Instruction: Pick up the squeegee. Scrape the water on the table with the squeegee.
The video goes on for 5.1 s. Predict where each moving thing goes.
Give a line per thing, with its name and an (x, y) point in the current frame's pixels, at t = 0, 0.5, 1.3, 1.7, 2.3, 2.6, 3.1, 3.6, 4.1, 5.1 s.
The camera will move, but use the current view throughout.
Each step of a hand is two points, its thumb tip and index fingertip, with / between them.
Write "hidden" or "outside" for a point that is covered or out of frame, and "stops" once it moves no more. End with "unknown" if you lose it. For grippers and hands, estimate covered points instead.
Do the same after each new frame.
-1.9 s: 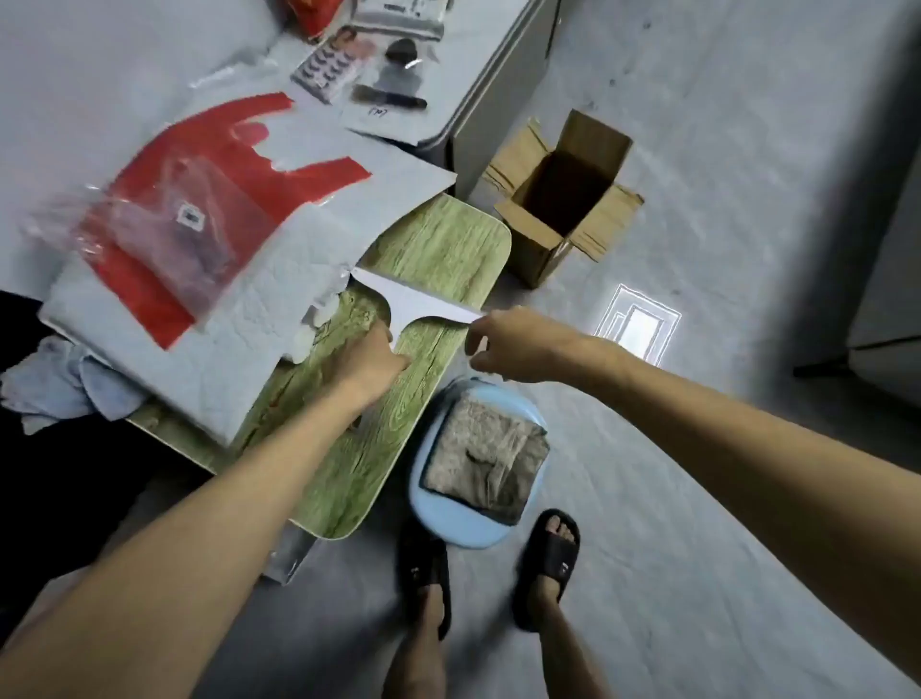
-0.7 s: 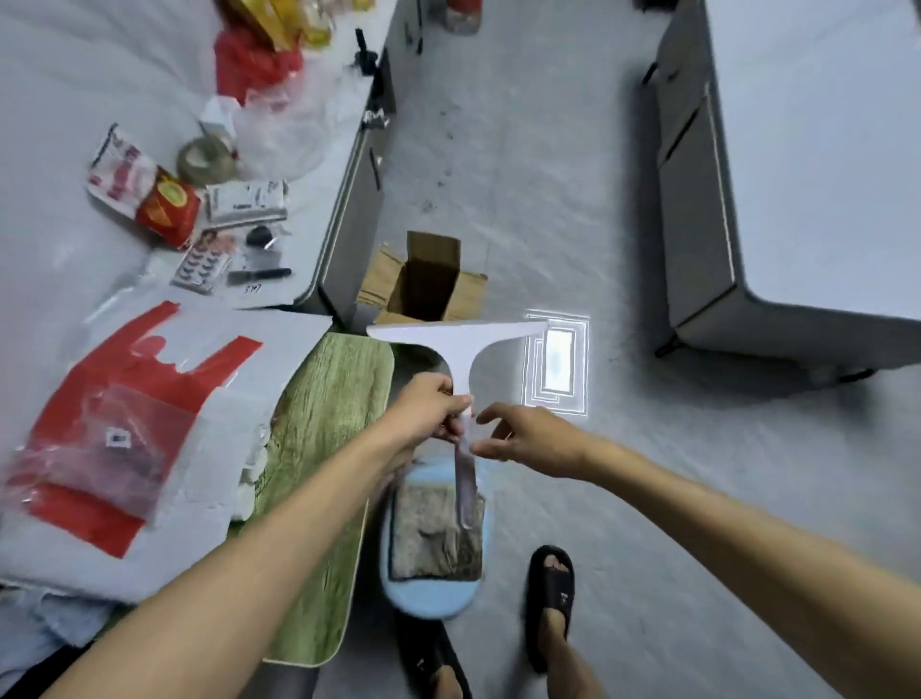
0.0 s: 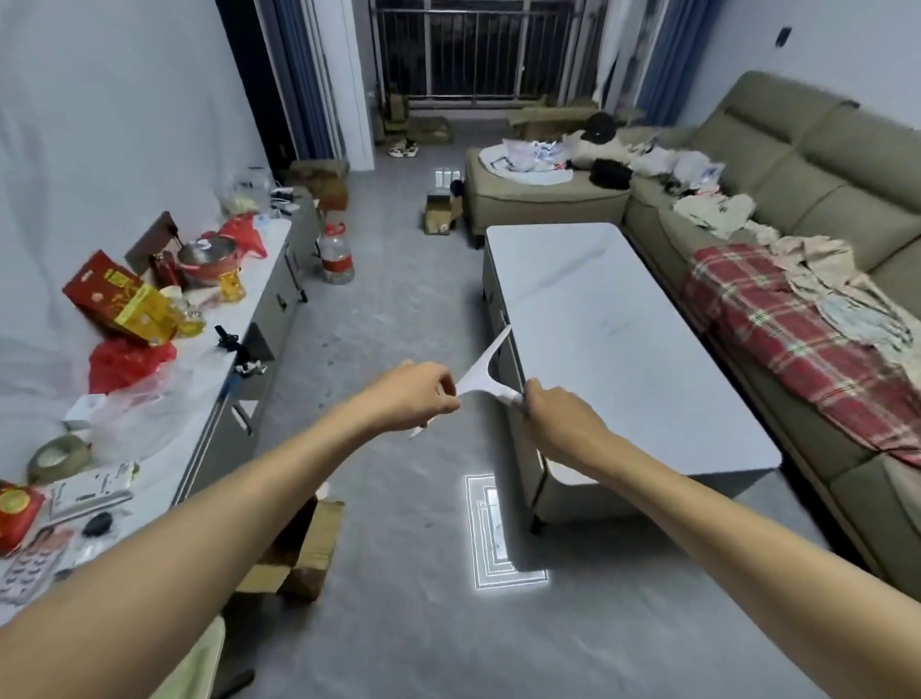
white plastic squeegee: (478, 380) (540, 276) (558, 171) (553, 151) (582, 162) (591, 180) (611, 198) (615, 209) (605, 204) (600, 205)
left hand: (459, 395)/(454, 399) (504, 256)/(496, 257) (540, 151)/(536, 155) (537, 139)/(534, 144) (560, 155)/(558, 159) (568, 176)/(568, 180) (561, 220)/(561, 221) stops
right hand: (533, 407)/(539, 404) (562, 277)/(562, 282) (571, 176)/(571, 180) (562, 158)/(560, 162) (584, 168)/(584, 173) (591, 188)/(590, 191) (608, 208)/(613, 208) (612, 218)/(616, 218) (601, 214)/(609, 211) (599, 214)/(604, 214)

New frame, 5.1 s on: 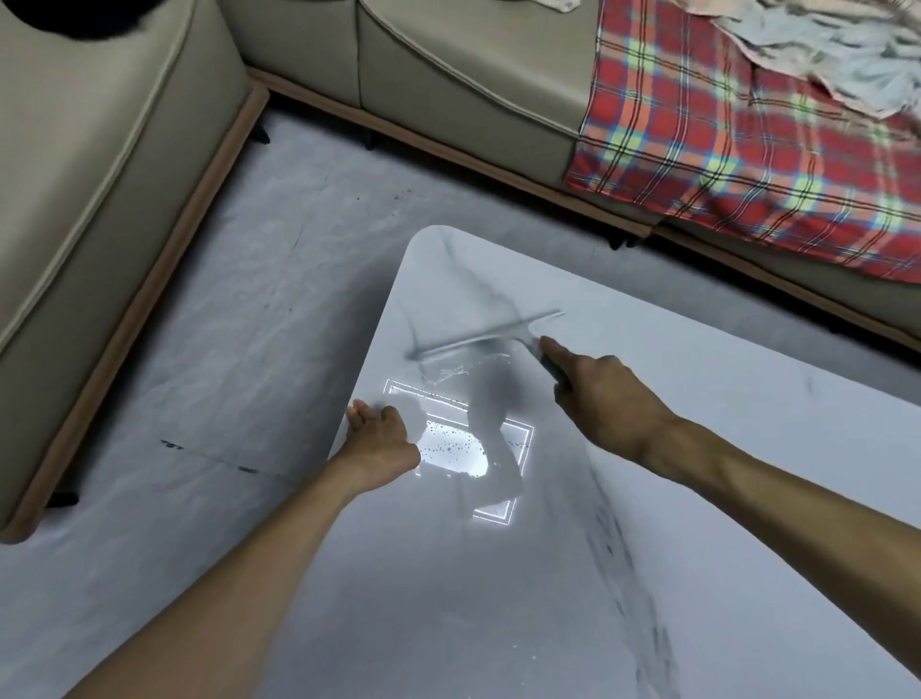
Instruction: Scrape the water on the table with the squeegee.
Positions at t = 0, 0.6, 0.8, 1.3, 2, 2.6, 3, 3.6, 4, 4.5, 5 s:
white plastic squeegee: (518, 336) (556, 372) (586, 280) (554, 350) (459, 402) (496, 419) (445, 400) (435, 435) (412, 470) (382, 495) (539, 493)
left hand: (400, 449)/(389, 418) (393, 453)/(387, 437) (396, 449)/(390, 435) (400, 451)/(397, 434) (334, 432)/(333, 432) (335, 436)/(340, 424) (369, 473)/(367, 446) (335, 443)/(336, 450) (289, 450)/(306, 479) (305, 478)/(311, 469) (354, 498)/(350, 476)
right hand: (565, 381)/(539, 340) (594, 418)/(570, 398) (607, 332)/(592, 320) (576, 383)/(568, 353) (525, 449)/(489, 400) (565, 449)/(531, 412) (505, 422)/(475, 390) (500, 459)/(471, 425) (480, 489)/(445, 461) (446, 513)/(415, 477) (620, 524)/(589, 488)

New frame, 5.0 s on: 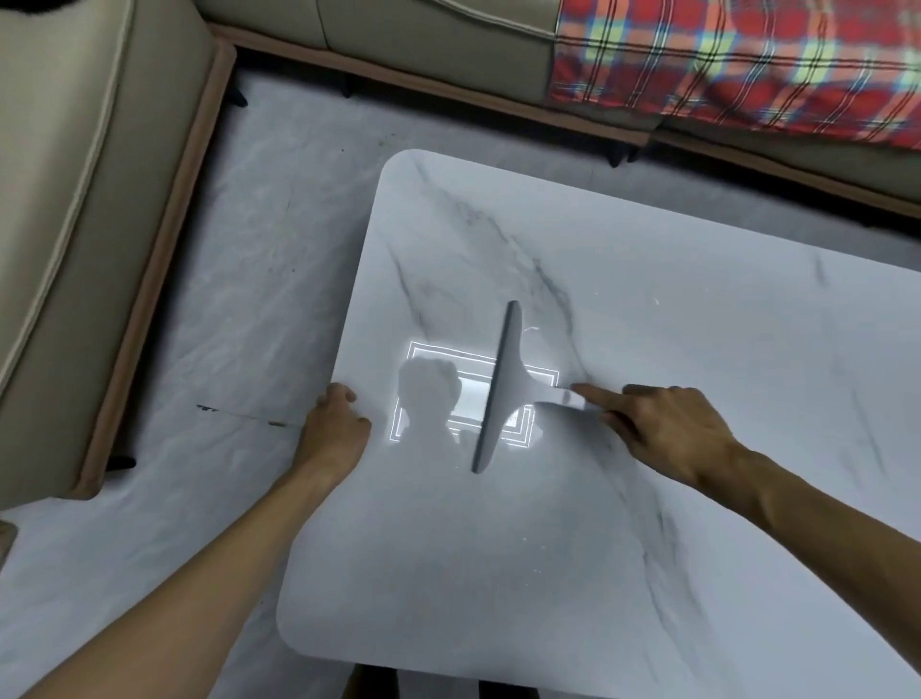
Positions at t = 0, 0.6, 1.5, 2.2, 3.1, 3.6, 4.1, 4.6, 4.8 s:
white plastic squeegee: (524, 391) (389, 455) (380, 517) (286, 647) (370, 629) (418, 643) (562, 573) (439, 642) (509, 620)
left hand: (355, 416)/(350, 398) (293, 434)/(301, 427) (282, 489)/(281, 487) (191, 575)/(225, 558) (267, 596)/(288, 578) (343, 589)/(347, 565) (345, 577)/(344, 557) (352, 574)/(346, 552) (349, 583)/(348, 568)
right hand: (603, 408)/(572, 380) (444, 449)/(419, 436) (456, 495)/(422, 485) (343, 625)/(312, 608) (455, 608)/(420, 590) (491, 632)/(462, 611) (653, 586)/(624, 561) (507, 629)/(485, 616) (585, 613)/(553, 598)

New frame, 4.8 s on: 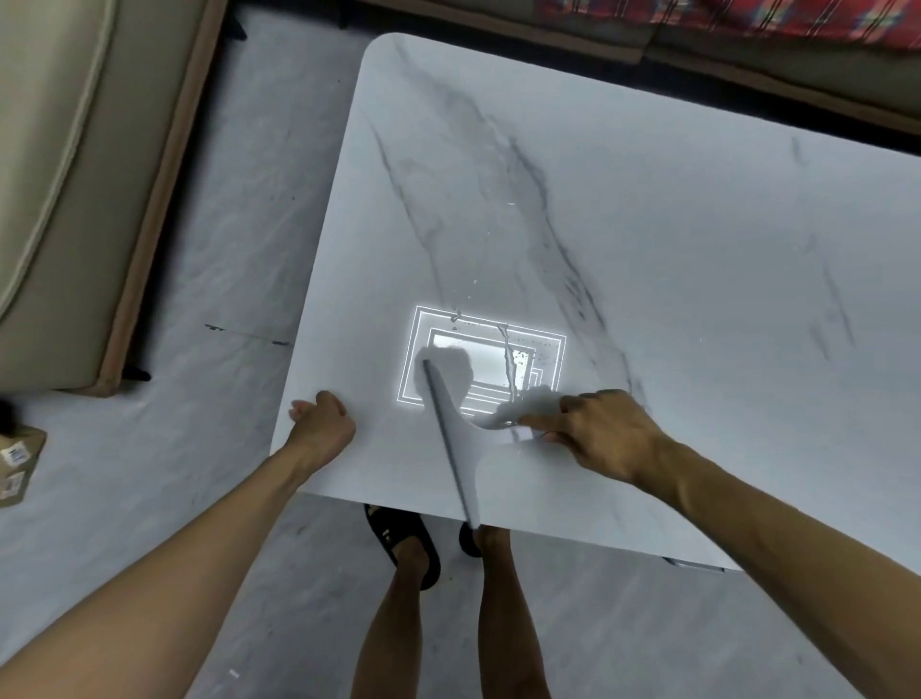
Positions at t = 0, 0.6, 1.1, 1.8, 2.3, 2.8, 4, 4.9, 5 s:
white plastic squeegee: (476, 438) (314, 454) (465, 316) (275, 455) (455, 270) (479, 194) (599, 158) (655, 102) (670, 66)
left hand: (335, 419)/(335, 413) (234, 402)/(248, 401) (307, 381)/(305, 368) (182, 400)/(179, 388) (355, 345)/(353, 347) (378, 266)/(392, 265) (436, 239)/(425, 227) (450, 260)/(452, 250) (454, 270)/(453, 259)
right hand: (547, 430)/(517, 418) (376, 429)/(351, 425) (539, 313)/(525, 301) (326, 411)/(301, 414) (529, 266)/(508, 261) (538, 199)/(518, 192) (654, 188)/(632, 173) (691, 121)/(683, 127) (685, 91)/(684, 108)

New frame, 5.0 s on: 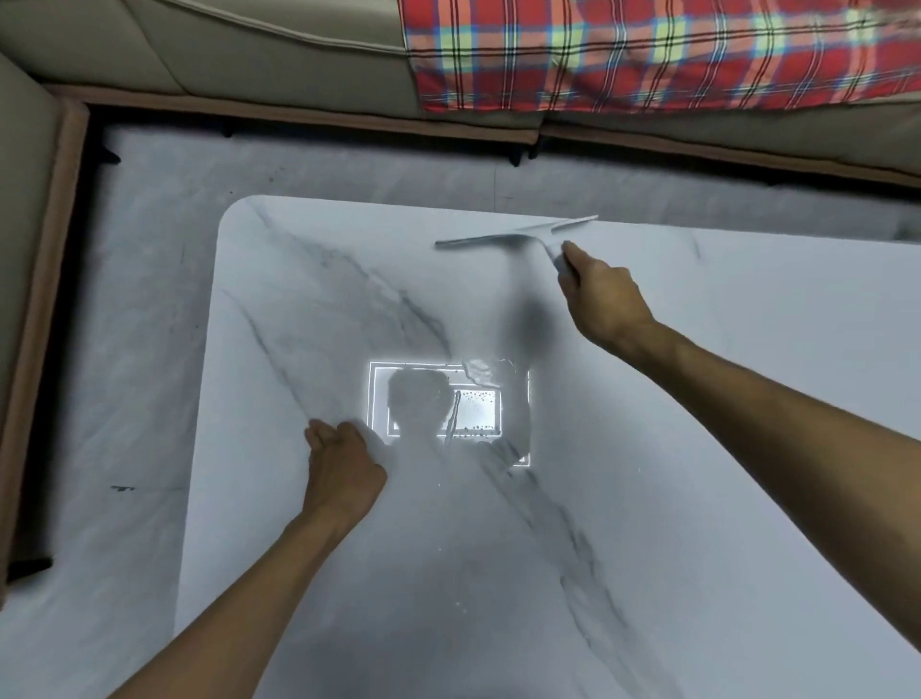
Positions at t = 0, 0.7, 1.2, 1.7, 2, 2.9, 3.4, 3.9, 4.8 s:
white plastic squeegee: (543, 235) (551, 239) (517, 335) (463, 376) (422, 434) (361, 543) (494, 550) (241, 610) (307, 686)
left hand: (354, 464)/(354, 442) (378, 448)/(351, 430) (360, 450)/(348, 433) (332, 457)/(334, 449) (324, 509)/(333, 496) (304, 587)/(307, 568) (345, 601)/(340, 573) (201, 644)/(198, 627) (248, 647)/(254, 630)
right hand: (562, 263)/(566, 271) (568, 272)/(569, 277) (567, 397)/(546, 355) (511, 416)/(490, 385) (485, 458)/(447, 427) (440, 540)/(402, 518) (574, 579)/(542, 539) (317, 561)/(271, 556) (387, 665)/(338, 652)

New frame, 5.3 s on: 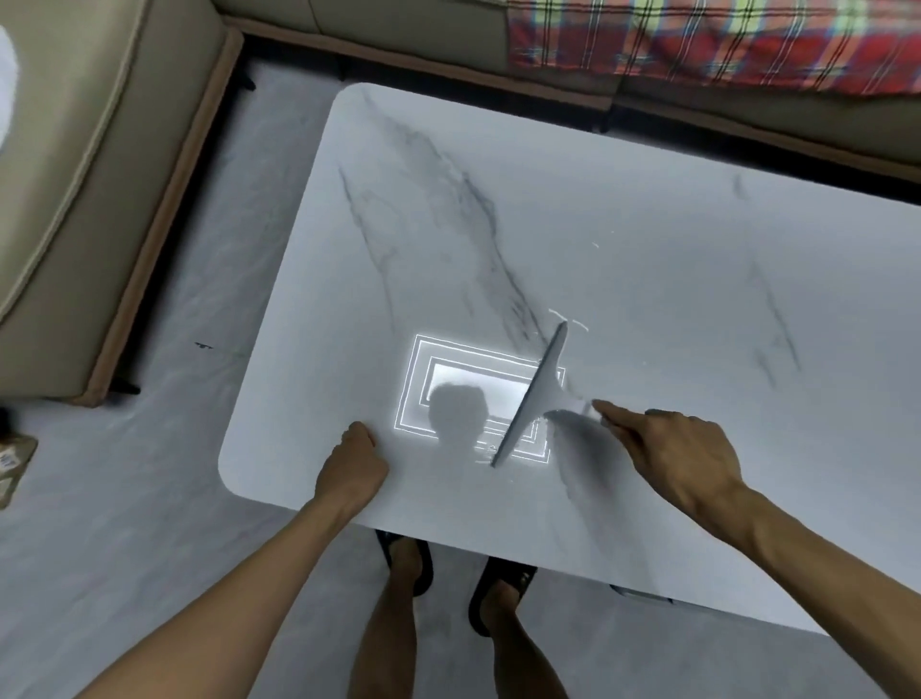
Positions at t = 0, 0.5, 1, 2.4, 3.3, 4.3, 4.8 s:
white plastic squeegee: (553, 396) (398, 487) (555, 470) (385, 436) (503, 482) (610, 443) (421, 487)
left hand: (364, 459)/(370, 452) (353, 490)/(354, 480) (387, 497)/(391, 491) (309, 482)/(312, 468) (407, 493)/(415, 481) (453, 514)/(457, 506) (361, 478)/(358, 471)
right hand: (612, 418)/(590, 393) (469, 483)/(423, 466) (618, 493)/(589, 467) (457, 435)/(432, 417) (574, 486)/(542, 468) (685, 432)/(646, 424) (488, 452)/(444, 451)

